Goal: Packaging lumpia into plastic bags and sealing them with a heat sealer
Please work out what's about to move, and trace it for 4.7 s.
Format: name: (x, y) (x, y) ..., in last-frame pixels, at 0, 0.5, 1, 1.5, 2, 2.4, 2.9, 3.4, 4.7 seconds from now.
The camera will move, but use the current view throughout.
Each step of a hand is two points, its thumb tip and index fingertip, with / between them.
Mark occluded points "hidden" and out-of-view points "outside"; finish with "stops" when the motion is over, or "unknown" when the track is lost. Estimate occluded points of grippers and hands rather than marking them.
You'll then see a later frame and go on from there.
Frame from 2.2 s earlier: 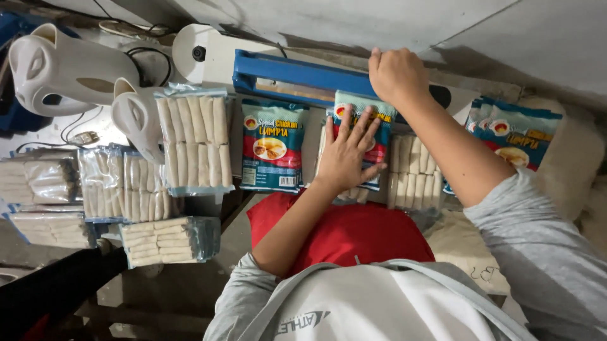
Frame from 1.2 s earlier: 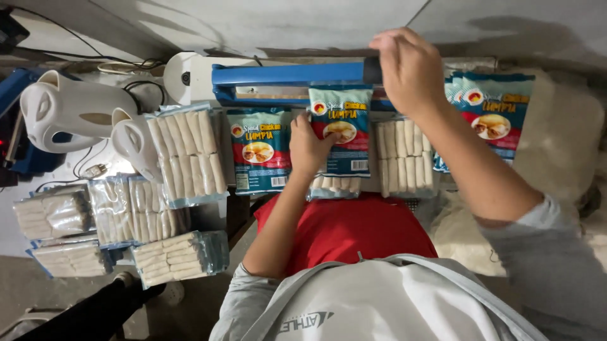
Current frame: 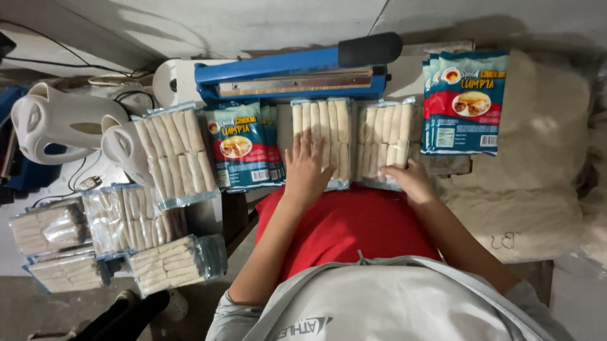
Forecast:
teal and red bag of lumpia: (385, 143) (353, 153) (318, 141) (304, 139) (313, 141) (305, 148) (299, 156) (309, 148) (308, 120)
left hand: (333, 169)/(323, 140) (346, 169)/(347, 144) (318, 154)/(317, 137) (283, 119)/(294, 121) (310, 144)/(308, 125) (301, 148)/(298, 138) (295, 154)/(294, 144) (288, 114)/(300, 125) (344, 150)/(338, 106)
right hand: (382, 170)/(393, 163) (409, 139)/(378, 165) (324, 156)/(316, 152) (323, 148)/(305, 138) (321, 144)/(310, 100) (361, 86)/(357, 66) (373, 145)/(335, 96) (342, 110)/(343, 109) (330, 51)/(351, 72)

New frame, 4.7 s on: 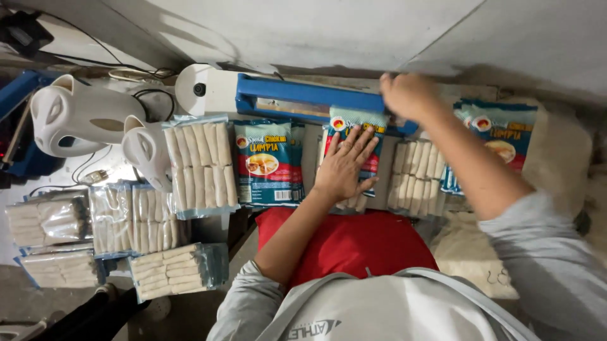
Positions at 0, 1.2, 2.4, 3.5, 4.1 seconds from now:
teal and red bag of lumpia: (352, 152) (355, 149) (260, 160) (258, 165) (258, 165)
teal and red bag of lumpia: (417, 176) (417, 176) (417, 176) (425, 196) (370, 184)
left hand: (378, 182)/(377, 138) (378, 171)/(366, 130) (277, 170)/(257, 142) (408, 203)/(425, 191) (366, 202)/(363, 175)
right hand: (379, 85)/(392, 105) (380, 78)/(390, 97) (430, 207)/(436, 190) (464, 196)/(449, 175) (387, 204)/(384, 186)

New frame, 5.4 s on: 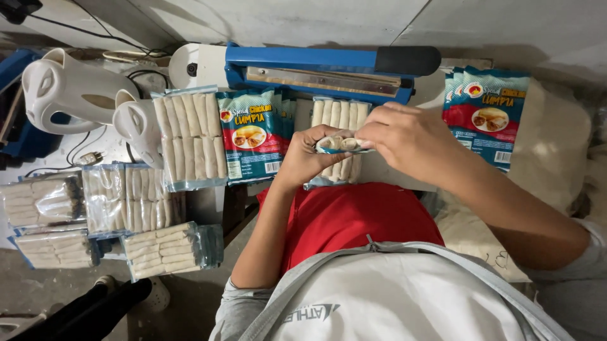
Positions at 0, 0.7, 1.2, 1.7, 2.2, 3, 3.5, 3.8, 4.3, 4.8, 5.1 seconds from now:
teal and red bag of lumpia: (353, 145) (349, 139) (351, 143) (347, 147) (345, 147) (342, 152) (341, 139) (342, 142) (339, 138) (341, 134) (341, 129)
left hand: (352, 156)/(349, 136) (344, 144)/(347, 127) (324, 145)/(316, 143) (313, 153)/(322, 145) (304, 147)/(306, 150) (317, 167)/(320, 165) (315, 153)/(317, 131) (319, 141)/(323, 136) (329, 148)/(330, 126) (334, 134)/(334, 124) (317, 122)/(319, 111)
right hand: (364, 142)/(367, 144) (378, 152)/(373, 136) (380, 150)/(386, 147) (377, 157)/(383, 156) (380, 155)/(387, 156) (377, 150)/(382, 152) (377, 149)/(376, 147) (353, 157)/(330, 145) (345, 144)/(338, 114) (349, 134)/(348, 127) (365, 113)/(369, 115)

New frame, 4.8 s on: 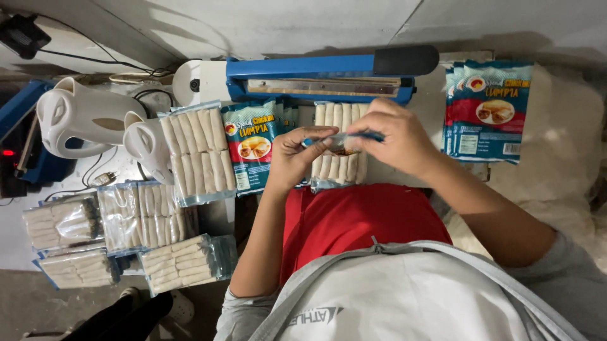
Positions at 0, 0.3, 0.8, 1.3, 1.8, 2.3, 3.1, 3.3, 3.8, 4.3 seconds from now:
teal and red bag of lumpia: (344, 141) (343, 135) (342, 128) (345, 126) (343, 120) (341, 121) (348, 120) (347, 122) (348, 123) (353, 128)
left hand: (336, 142)/(336, 132) (319, 131)/(320, 121) (316, 84)/(317, 85) (317, 89)/(319, 94) (375, 145)/(373, 105) (371, 147)/(372, 108) (378, 133)/(369, 93) (377, 137)/(369, 96) (378, 135)/(369, 98) (349, 128)/(327, 115)
right hand: (351, 141)/(350, 134) (366, 119)/(370, 121) (371, 82)/(373, 87) (375, 80)/(378, 93) (440, 5)/(429, 15) (350, 37)/(369, 71) (359, 37)/(370, 68) (359, 40)/(367, 67) (367, 26)/(383, 61) (370, 34)/(390, 69)

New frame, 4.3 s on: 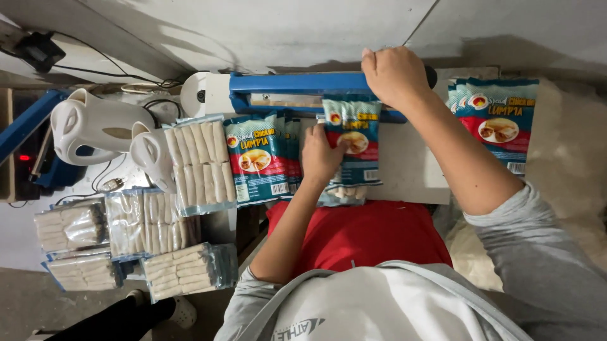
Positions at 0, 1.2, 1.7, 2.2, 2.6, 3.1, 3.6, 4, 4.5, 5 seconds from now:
teal and red bag of lumpia: (255, 159) (258, 157) (287, 159) (401, 168) stops
teal and red bag of lumpia: (352, 141) (394, 164) (394, 164) hidden hidden hidden hidden hidden hidden hidden
teal and red bag of lumpia: (343, 156) (343, 156) (343, 156) (343, 156) (344, 160) (363, 163) (356, 157) (353, 156) (353, 155) (348, 168)
left hand: (347, 141)/(326, 127) (260, 199)/(249, 186) (255, 194)/(252, 183) (333, 189)/(317, 163) (337, 186)/(322, 179) (352, 204)/(339, 155) (344, 161)/(344, 151) (340, 152)/(342, 144) (340, 159)/(338, 144) (320, 128)/(337, 131)
right hand: (367, 51)/(387, 85) (257, 162)/(282, 133) (283, 168)/(293, 159) (401, 175)/(418, 167) (366, 184)/(375, 151) (395, 139)/(371, 143) (371, 159)/(368, 143) (352, 161)/(353, 154) (355, 153)/(357, 143) (380, 132)/(379, 134)

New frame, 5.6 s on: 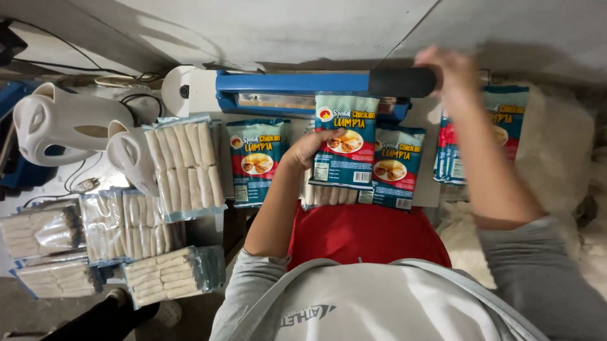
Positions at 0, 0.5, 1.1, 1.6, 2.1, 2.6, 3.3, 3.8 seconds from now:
teal and red bag of lumpia: (345, 140) (341, 138) (344, 137) (344, 139) (344, 134) (344, 132) (397, 163) (405, 168)
left hand: (344, 134)/(346, 139) (342, 132)/(344, 136) (342, 130)/(344, 136) (344, 133)/(346, 138) (344, 133)/(344, 133) (343, 129)/(345, 133) (391, 155)/(390, 154) (333, 194)/(309, 182)
right hand: (419, 56)/(421, 56) (349, 55)/(368, 89) (352, 55)/(368, 90) (345, 46)/(361, 84) (344, 55)/(354, 82) (344, 54)/(359, 86) (455, 96)/(424, 96) (390, 169)/(377, 173)

